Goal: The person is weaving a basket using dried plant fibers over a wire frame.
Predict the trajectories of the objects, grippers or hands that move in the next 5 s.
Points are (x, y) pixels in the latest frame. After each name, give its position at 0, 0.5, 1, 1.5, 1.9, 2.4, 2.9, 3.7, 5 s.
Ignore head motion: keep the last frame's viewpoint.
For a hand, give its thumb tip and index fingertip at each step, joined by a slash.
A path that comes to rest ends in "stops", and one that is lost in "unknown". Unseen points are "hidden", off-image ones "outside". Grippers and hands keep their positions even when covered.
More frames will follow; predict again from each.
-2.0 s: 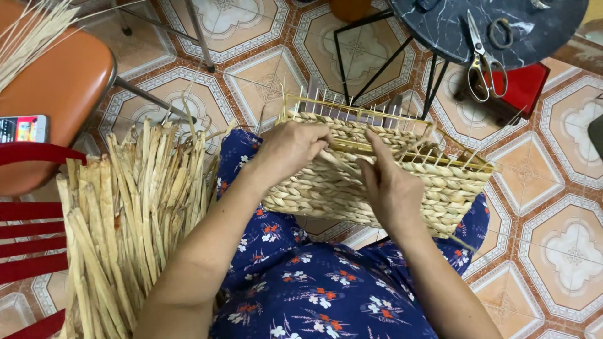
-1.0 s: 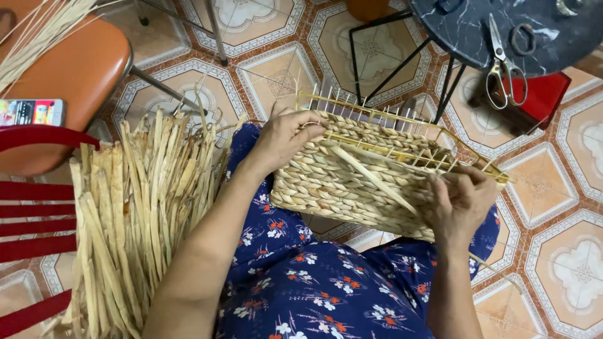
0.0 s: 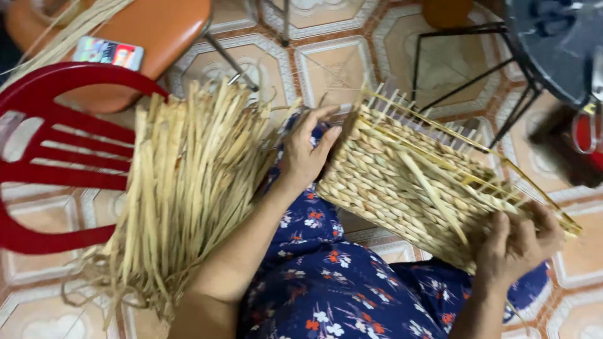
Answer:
woven basket with wire frame: (433, 184) (431, 187) (430, 190) (428, 190) (425, 196) (456, 203) (453, 202) (452, 203) (447, 200)
long dried fiber strand: hidden hidden hidden hidden (183, 112) (448, 269) (466, 240) (528, 247) (548, 216)
left hand: (340, 134)/(337, 110) (211, 150)/(197, 144) (217, 153)/(206, 148) (179, 139)/(189, 141) (184, 138)/(196, 136) (431, 249)/(437, 238) (402, 167)/(407, 152) (397, 180)/(400, 173) (412, 165)/(412, 163)
right hand: (500, 219)/(505, 221) (508, 225)/(509, 226) (503, 222)/(503, 228) (497, 223)/(501, 222) (489, 227)/(496, 227) (540, 280)/(527, 272) outside (412, 177)/(420, 164) (422, 190)/(430, 187)

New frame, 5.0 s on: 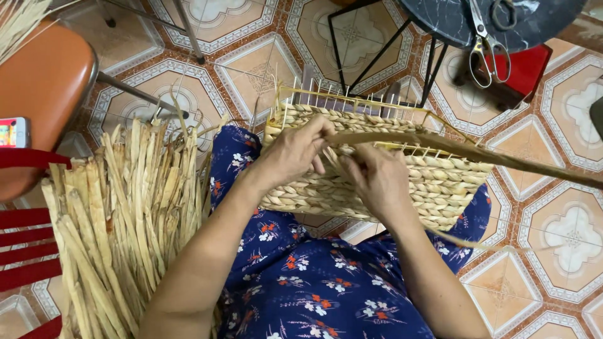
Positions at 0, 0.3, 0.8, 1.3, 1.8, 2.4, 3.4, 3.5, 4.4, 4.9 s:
long dried fiber strand: (452, 148) (453, 123) (367, 213) (433, 189) (467, 168) (426, 231) (454, 196) (454, 194) (461, 122) (466, 154)
left hand: (328, 140)/(328, 138) (336, 139)/(340, 137) (327, 144)/(333, 132) (343, 142)/(339, 135) (354, 154)/(348, 149) (350, 144)/(349, 139) (361, 158)/(361, 150) (358, 156)/(358, 152) (356, 152)/(353, 149) (363, 151)/(364, 152)
right hand: (347, 160)/(354, 155) (354, 166)/(351, 142) (370, 167)/(385, 163) (346, 189)/(367, 164) (380, 172)/(381, 160) (354, 166)/(356, 161) (379, 167)/(389, 161) (382, 167)/(389, 161) (382, 167)/(386, 152) (383, 166)/(396, 150)

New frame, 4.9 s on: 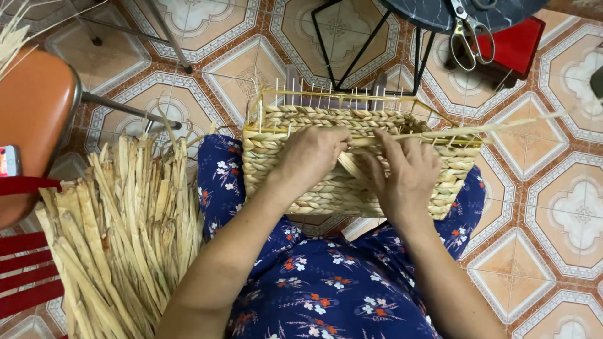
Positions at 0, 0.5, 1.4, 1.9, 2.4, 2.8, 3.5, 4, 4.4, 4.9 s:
woven basket with wire frame: (356, 156) (359, 158) (352, 160) (352, 161) (356, 162) (353, 166) (351, 164) (348, 164) stops
long dried fiber strand: (448, 133) (393, 212) (475, 126) (439, 90) (320, 78) (303, 85) (314, 79) (337, 80) (314, 115) (291, 140)
left hand: (346, 143)/(348, 143) (346, 145)/(342, 136) (355, 157)/(353, 142) (350, 171)/(348, 162) (348, 176)/(347, 164) (349, 171)/(343, 156) (350, 163)/(352, 143) (345, 159)/(350, 146) stops
right hand: (367, 156)/(376, 137) (381, 164)/(399, 158) (375, 147)/(377, 141) (365, 156)/(363, 144) (359, 165)/(353, 151) (371, 134)/(362, 125) (348, 145)/(348, 148) (350, 141)/(348, 141) (352, 142)/(349, 137) (378, 141)/(363, 137)

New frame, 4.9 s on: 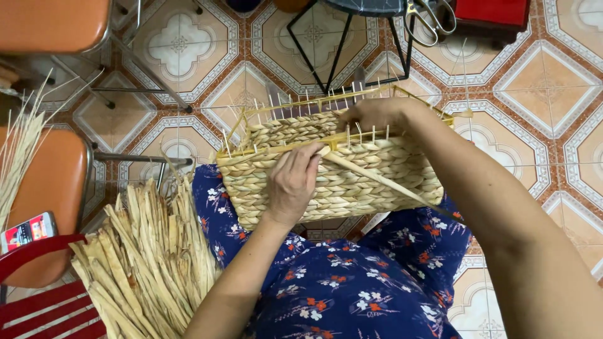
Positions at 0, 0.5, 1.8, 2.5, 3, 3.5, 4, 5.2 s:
long dried fiber strand: (264, 153) hidden hidden hidden (343, 138) (329, 153) (275, 159) (450, 142)
left hand: (319, 156)/(319, 143) (318, 157)/(322, 132) (327, 130)/(330, 126) (344, 151)/(336, 145) (333, 149)/(333, 130) (327, 168)/(324, 155) (269, 183)/(274, 172) (333, 156)/(334, 146)
right hand: (364, 127)/(349, 128) (360, 115)/(348, 98) (350, 125)/(340, 129) (353, 104)/(339, 94) (384, 57)/(375, 54) (382, 149)/(375, 137) (378, 164)/(370, 156) (388, 159)/(380, 145)

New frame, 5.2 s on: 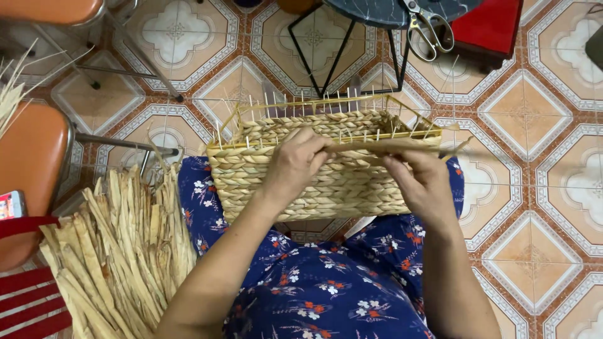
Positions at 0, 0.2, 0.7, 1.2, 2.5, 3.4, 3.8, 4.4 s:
long dried fiber strand: (443, 153) (458, 158) (464, 126) (450, 167) (460, 178) (422, 153) (445, 157) (460, 194)
left hand: (330, 156)/(332, 147) (326, 154)/(327, 148) (334, 143)/(333, 143) (339, 145)/(344, 139) (346, 152)/(352, 153) (349, 143)/(349, 138) (349, 154)/(358, 138) (360, 155)/(356, 138)
right hand: (383, 164)/(377, 150) (354, 154)/(347, 136) (359, 163)/(351, 145) (394, 161)/(395, 144) (370, 156)/(358, 148) (366, 164)/(356, 159) (394, 160)/(404, 133) (392, 172)/(388, 158)

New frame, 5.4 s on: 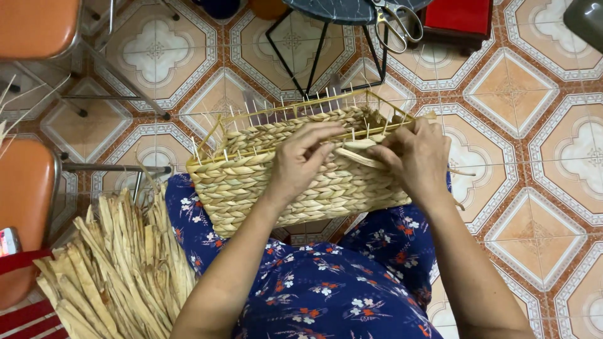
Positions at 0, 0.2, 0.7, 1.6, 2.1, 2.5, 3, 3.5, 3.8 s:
long dried fiber strand: (382, 165) (376, 161) (431, 113) (469, 131) (456, 153) (388, 153) (388, 175) (383, 167) (390, 170)
left hand: (330, 145)/(335, 135) (337, 148)/(336, 132) (351, 142)/(344, 140) (348, 146)/(354, 142) (350, 143)/(350, 141) (358, 146)/(356, 143) (354, 135)/(353, 132) (353, 144)/(359, 137) (361, 148)/(358, 129)
right hand: (371, 151)/(385, 143) (372, 151)/(387, 143) (382, 149)/(379, 140) (396, 137)/(389, 129) (403, 172)/(385, 183) (450, 142)/(409, 134) (369, 154)/(366, 143) (399, 143)/(404, 136) (402, 151)/(406, 152)

